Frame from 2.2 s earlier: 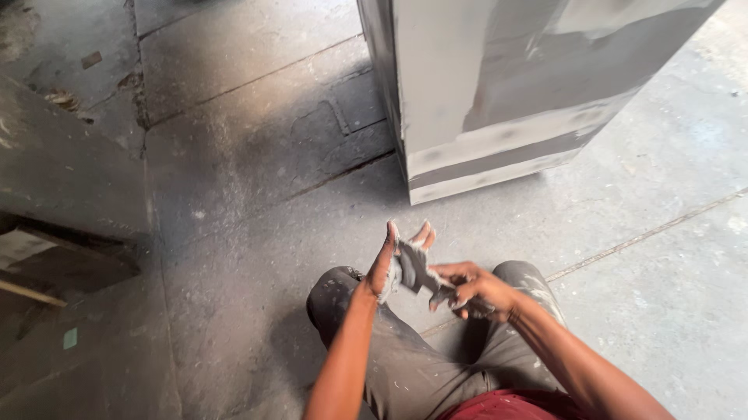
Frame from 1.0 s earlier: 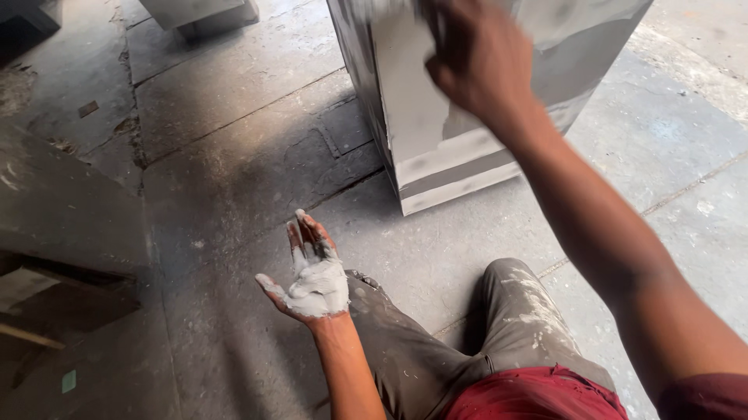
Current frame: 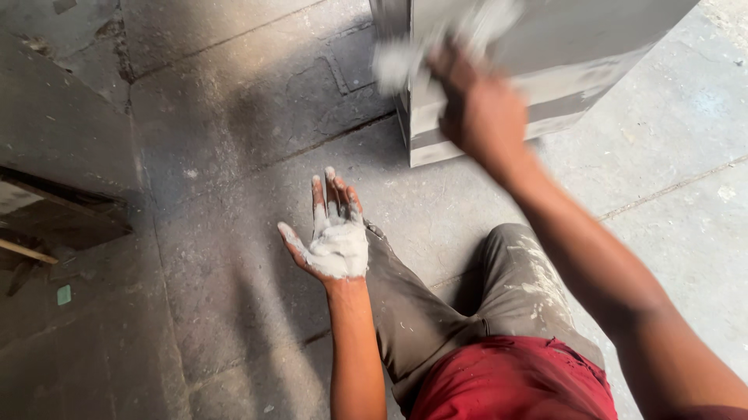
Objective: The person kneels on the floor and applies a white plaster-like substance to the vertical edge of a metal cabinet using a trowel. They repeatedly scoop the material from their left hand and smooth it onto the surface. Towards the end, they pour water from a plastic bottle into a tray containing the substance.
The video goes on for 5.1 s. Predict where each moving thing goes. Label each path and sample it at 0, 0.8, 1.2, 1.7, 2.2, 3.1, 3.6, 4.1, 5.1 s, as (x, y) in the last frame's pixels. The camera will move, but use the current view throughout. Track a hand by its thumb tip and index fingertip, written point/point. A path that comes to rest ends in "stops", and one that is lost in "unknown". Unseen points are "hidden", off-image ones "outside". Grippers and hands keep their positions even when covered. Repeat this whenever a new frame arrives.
metal putty trowel: (442, 58) (468, 22) (480, 195) (453, 260) (563, 156) (685, 47) outside (505, 213) (595, 55)
left hand: (276, 221)/(316, 175) (300, 194)/(343, 141) (286, 186)/(328, 123) (422, 185)/(446, 207) (421, 182)/(417, 144) (415, 201)/(410, 189) (447, 181)/(442, 168) (530, 195)/(490, 118) (375, 172)/(400, 147)
right hand: (457, 99)/(428, 63) (455, 39)/(440, 11) (501, 229)/(470, 206) (487, 288)/(448, 256) (572, 211)/(565, 147) unknown

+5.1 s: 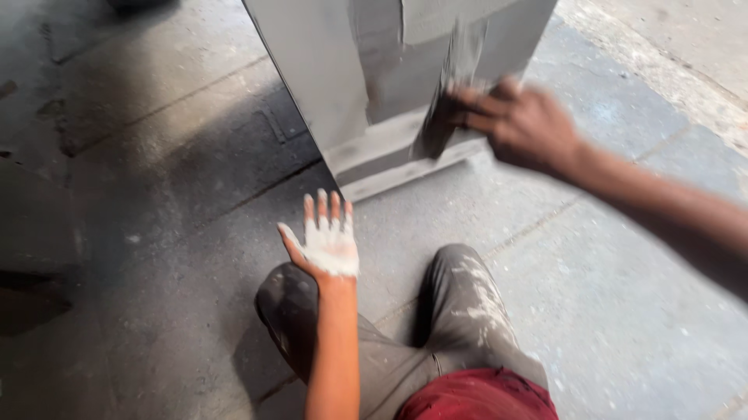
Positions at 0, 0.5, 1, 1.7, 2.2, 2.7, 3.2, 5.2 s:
metal putty trowel: (450, 99) outside (538, 38) (404, 237) (399, 48) (452, 125) (495, 187) hidden
left hand: (281, 223)/(313, 195) (292, 242)/(315, 225) (326, 200)/(343, 188) (352, 219)/(342, 158) (264, 252)/(300, 206) (293, 231)/(323, 197) (421, 181)/(425, 160) (327, 211)/(361, 192)
right hand: (489, 124)/(449, 120) outside (545, 66)/(530, 46) (436, 271)/(407, 224) (439, 57)/(412, 42) unknown

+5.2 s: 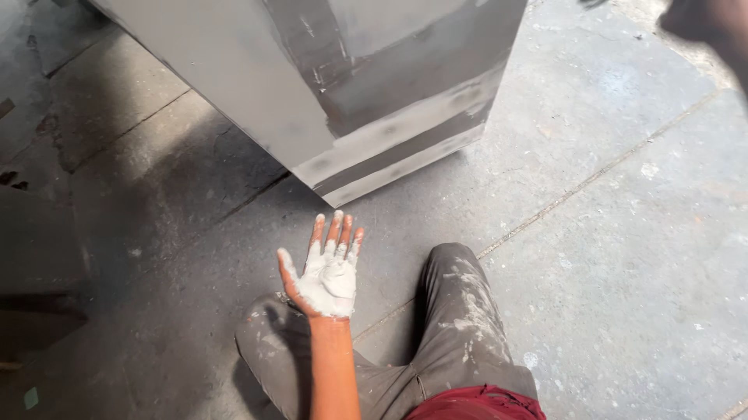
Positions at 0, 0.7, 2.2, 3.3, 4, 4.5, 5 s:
metal putty trowel: hidden (409, 264) hidden hidden (452, 30) (454, 33) (297, 247)
left hand: (278, 246)/(322, 213) (324, 248)/(325, 187) (263, 263)/(310, 223) (177, 318)/(220, 286) (115, 328)/(165, 299) (135, 351)/(182, 326) (211, 283)/(246, 229)

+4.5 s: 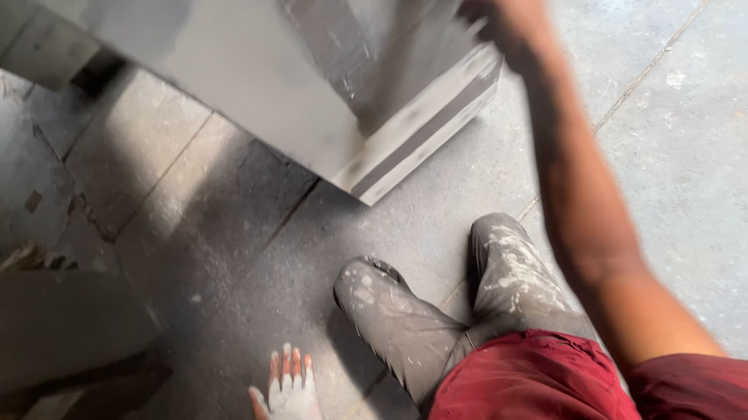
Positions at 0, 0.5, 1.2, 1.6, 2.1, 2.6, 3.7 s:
metal putty trowel: (470, 14) (385, 257) (419, 282) (449, 260) outside (358, 62) hidden
left hand: (249, 388)/(278, 357) (317, 310)/(325, 254) (378, 313)/(351, 233) (386, 241)/(399, 198) (293, 274)/(325, 239) outside/(294, 379) (270, 409)/(290, 368)
right hand: outside/(462, 3) (440, 293)/(391, 251) (459, 330)/(416, 278) (494, 291)/(451, 262) outside (338, 93)/(388, 46) (440, 22)/(436, 26)

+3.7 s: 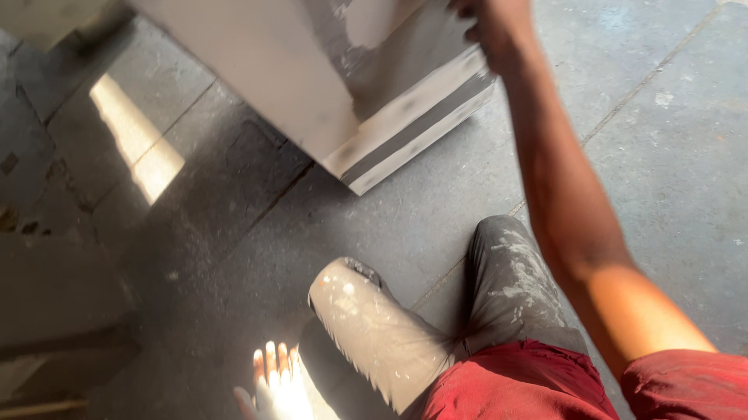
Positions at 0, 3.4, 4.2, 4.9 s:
metal putty trowel: hidden outside (452, 310) (496, 82)
left hand: (236, 390)/(261, 351) (281, 369)/(307, 314) (399, 246)/(427, 253) (291, 232)/(318, 219)
right hand: (444, 12)/(440, 16) (501, 11)/outside (493, 322)/(453, 313) (496, 70)/(502, 57)

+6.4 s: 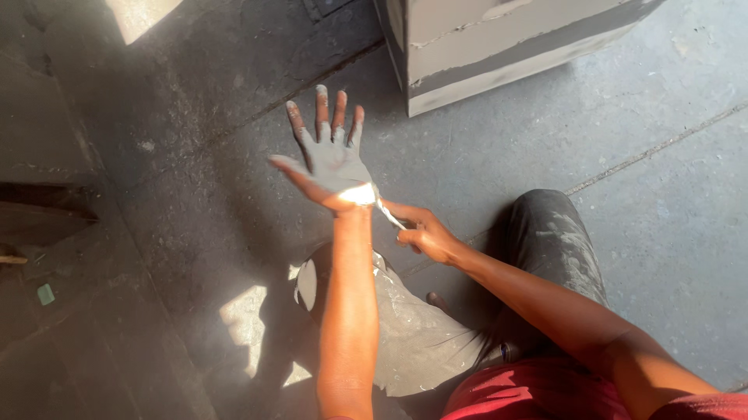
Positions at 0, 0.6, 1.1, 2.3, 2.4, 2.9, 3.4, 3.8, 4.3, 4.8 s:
metal putty trowel: (383, 207) (457, 234) (678, 21) (363, 180) (363, 186) (554, 114) (672, 31) (354, 70) (395, 220) (445, 179)
left hand: (265, 162)/(288, 102) (402, 140)/(420, 145) (341, 145)/(365, 137) (320, 172)/(300, 100) (319, 168)/(301, 99) (266, 152)/(305, 112) (251, 176)/(287, 134) (209, 196)/(242, 149) (327, 155)/(375, 135) (385, 171)/(374, 102)
right hand: (402, 236)/(378, 194) (489, 255)/(456, 227) outside (387, 230)/(356, 175) (387, 231)/(358, 177) (551, 149)/(553, 112) (647, 17)/(643, 15) (359, 125)/(363, 76) (441, 249)/(389, 224) (467, 243)/(436, 179)

